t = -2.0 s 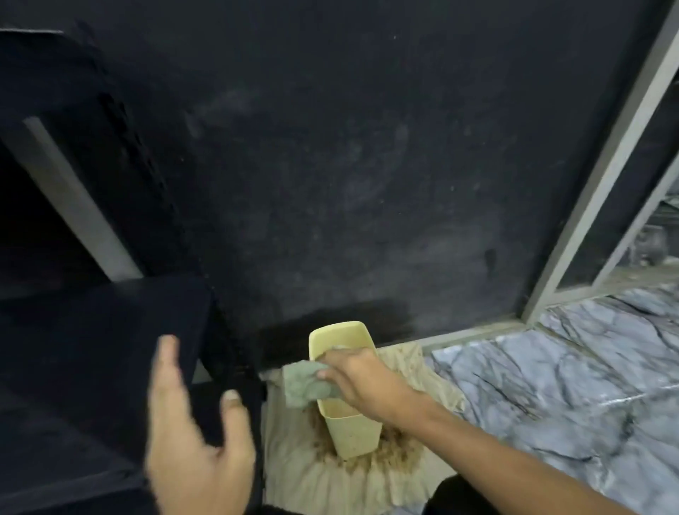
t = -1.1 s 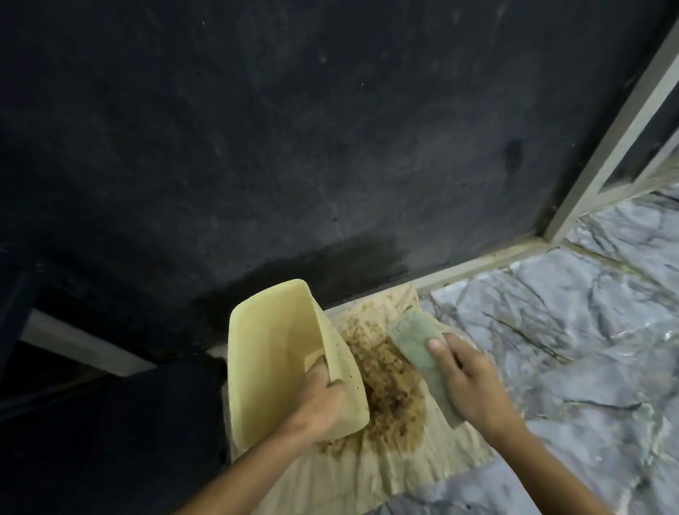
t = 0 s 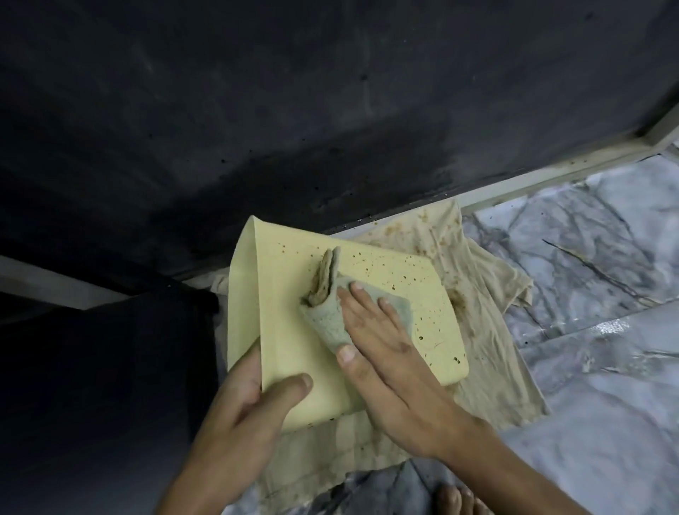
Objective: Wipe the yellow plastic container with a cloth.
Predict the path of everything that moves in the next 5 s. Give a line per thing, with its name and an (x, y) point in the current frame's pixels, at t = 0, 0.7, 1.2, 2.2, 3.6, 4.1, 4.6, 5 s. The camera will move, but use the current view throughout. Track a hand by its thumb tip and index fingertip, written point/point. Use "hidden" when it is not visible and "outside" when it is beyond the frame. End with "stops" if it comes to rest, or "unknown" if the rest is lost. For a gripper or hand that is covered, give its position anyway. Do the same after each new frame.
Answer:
yellow plastic container: (339, 324) (344, 332) (336, 340) (332, 337) (329, 342) (329, 346) (340, 355) (334, 365)
small green wiping cloth: (352, 310) (303, 313) (406, 309) (382, 300) (345, 366) (339, 276) (385, 276) (431, 293)
left hand: (307, 388)/(320, 343) (298, 386)/(300, 324) (302, 397)/(300, 342) (289, 387)/(300, 329) (285, 366)/(292, 335) (309, 378)/(303, 334) (283, 194)/(305, 238) (286, 271)/(301, 286)
right hand: (344, 343)/(337, 287) (284, 342)/(269, 286) (399, 322)/(407, 280) (351, 298)/(369, 259) (319, 415)/(323, 341) (312, 272)/(315, 238) (378, 266)/(370, 251) (434, 274)/(423, 286)

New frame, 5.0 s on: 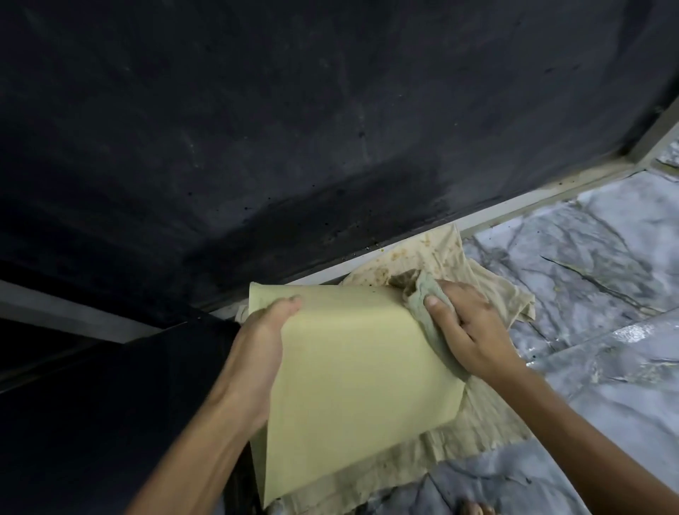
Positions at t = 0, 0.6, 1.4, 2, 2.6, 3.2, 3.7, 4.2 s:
yellow plastic container: (350, 380) (342, 365) (339, 379) (355, 366) (363, 372) (356, 347) (374, 362) (360, 366)
small green wiping cloth: (433, 313) (368, 345) (399, 325) (303, 339) (450, 308) (505, 337) (349, 353) (422, 320)
left hand: (305, 300)/(318, 313) (299, 376)/(298, 351) (313, 423)/(301, 384) (330, 402)/(329, 358) (292, 334)/(319, 343) (300, 383)/(314, 350) (358, 417)/(330, 339) (336, 424)/(329, 377)
right hand: (434, 296)/(426, 307) (351, 363)/(337, 314) (372, 325)/(375, 297) (273, 344)/(266, 302) (441, 287)/(435, 306) (522, 306)/(497, 329) (326, 370)/(309, 324) (412, 313)/(417, 285)

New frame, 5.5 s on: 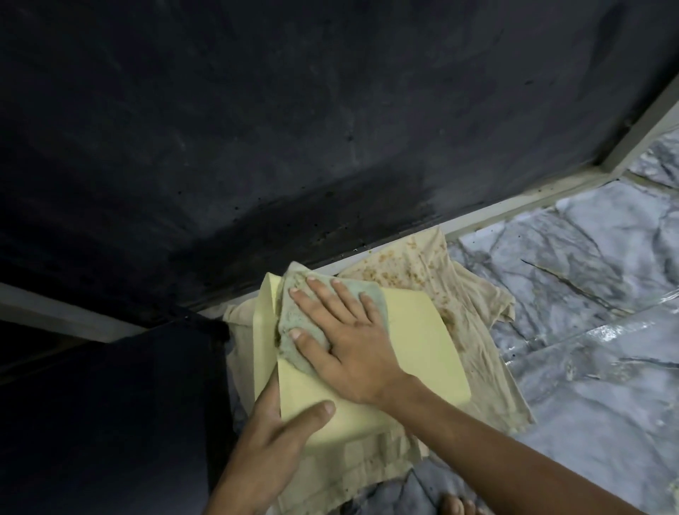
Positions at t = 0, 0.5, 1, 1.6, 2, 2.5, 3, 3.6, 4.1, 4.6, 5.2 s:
yellow plastic container: (355, 359) (354, 371) (344, 366) (321, 377) (334, 375) (335, 377) (347, 370) (356, 367) (352, 374) (360, 366) (308, 312)
small green wiping cloth: (327, 316) (418, 309) (435, 317) (444, 335) (316, 326) (376, 321) (326, 327) (395, 317) (412, 329) (457, 312) (487, 313)
left hand: (332, 408)/(311, 345) (311, 354)/(317, 341) (288, 264)/(292, 296) (272, 359)/(286, 353) (294, 367)/(302, 359) (287, 367)/(298, 358) (302, 357)/(308, 340) (310, 369)/(313, 348) (296, 394)/(306, 366) (306, 373)/(312, 353) (328, 369)/(365, 344)
right hand: (300, 329)/(297, 284) (413, 303)/(411, 284) (435, 309)/(428, 311) (457, 326)/(445, 344) (280, 331)/(268, 298) (353, 324)/(344, 290) (293, 332)/(290, 290) (355, 317)/(360, 279) (391, 333)/(385, 300) (459, 300)/(462, 326) (499, 310)/(502, 340)

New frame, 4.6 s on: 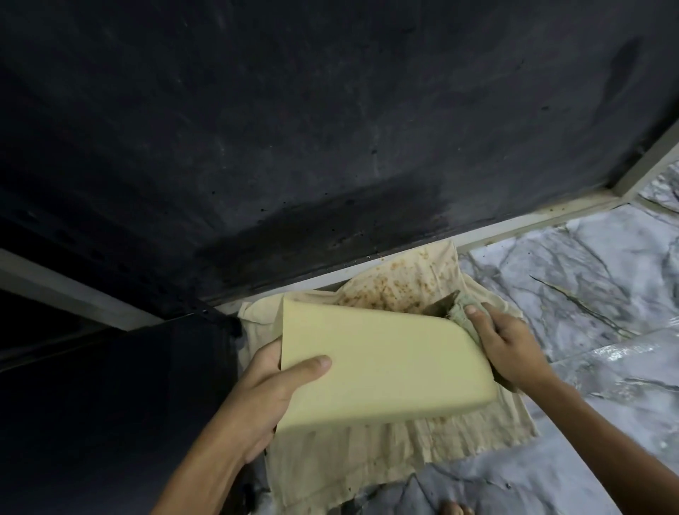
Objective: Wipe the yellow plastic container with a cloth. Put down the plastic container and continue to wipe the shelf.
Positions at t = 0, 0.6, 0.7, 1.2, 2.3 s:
yellow plastic container: (377, 363) (334, 308) (340, 313) (356, 314) outside
small green wiping cloth: (467, 322) (496, 323) (498, 324) (494, 334) hidden
left hand: (322, 369)/(328, 351) (345, 364)/(380, 344) (343, 377)/(382, 353) (359, 388)/(377, 378) unknown
right hand: (469, 311)/(471, 336) (508, 321)/(509, 351) (506, 319)/(513, 352) (503, 330)/(502, 361) unknown

